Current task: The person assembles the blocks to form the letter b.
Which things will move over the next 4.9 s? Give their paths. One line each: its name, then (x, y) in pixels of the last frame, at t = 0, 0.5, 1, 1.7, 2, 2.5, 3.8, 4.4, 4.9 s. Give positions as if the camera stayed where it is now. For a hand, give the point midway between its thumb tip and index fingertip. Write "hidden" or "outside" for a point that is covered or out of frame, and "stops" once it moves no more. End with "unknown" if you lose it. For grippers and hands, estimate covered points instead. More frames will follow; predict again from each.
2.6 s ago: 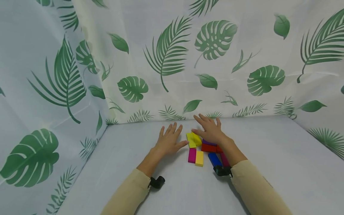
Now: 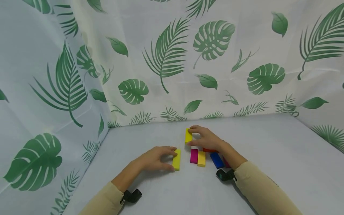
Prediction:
long yellow block: (177, 159) (177, 166) (178, 168) (177, 170) (177, 170) (178, 171) hidden (178, 172) (178, 172)
long yellow block: (189, 136) (184, 140) (183, 144) (181, 147) (179, 149) (178, 149) stops
left hand: (182, 161) (183, 167) (183, 169) (183, 171) stops
right hand: (192, 137) (188, 141) (186, 144) (185, 147) (185, 148) (184, 150) (183, 152) (186, 146) (193, 145)

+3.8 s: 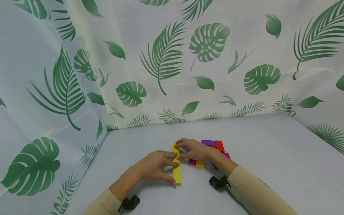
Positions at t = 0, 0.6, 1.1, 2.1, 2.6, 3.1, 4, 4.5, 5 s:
magenta block: (192, 161) (192, 161) (192, 161) (192, 161) (193, 157) (193, 156) (191, 155) (183, 142) (177, 135)
right hand: (181, 153) (184, 147) (191, 146) (195, 155) (194, 158) (195, 157) (194, 155) (187, 143) (181, 136)

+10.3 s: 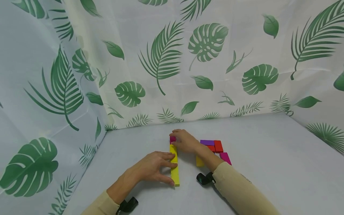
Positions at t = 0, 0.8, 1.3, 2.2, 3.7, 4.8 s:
right hand: (177, 140) (191, 133) (195, 133) (205, 141) stops

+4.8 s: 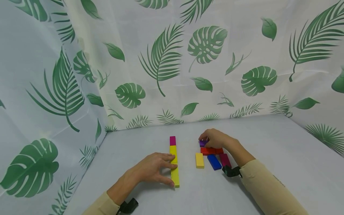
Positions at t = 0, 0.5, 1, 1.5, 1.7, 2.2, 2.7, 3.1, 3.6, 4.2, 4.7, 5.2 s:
purple block: (203, 143) (201, 141) (200, 142) (198, 139) (194, 136) (184, 133) (177, 130) (174, 130) (173, 131) stops
right hand: (206, 144) (204, 142) (205, 143) (202, 139) (199, 136) (187, 134) (181, 130) (179, 130) (177, 131) (178, 133) stops

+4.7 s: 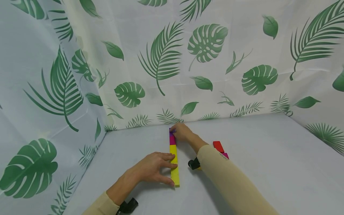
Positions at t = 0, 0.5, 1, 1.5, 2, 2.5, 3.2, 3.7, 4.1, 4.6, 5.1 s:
right hand: (177, 133) (177, 133) (178, 130) (177, 129) (180, 130) (184, 131) (191, 141) (194, 147) (197, 154) (200, 161) (200, 162)

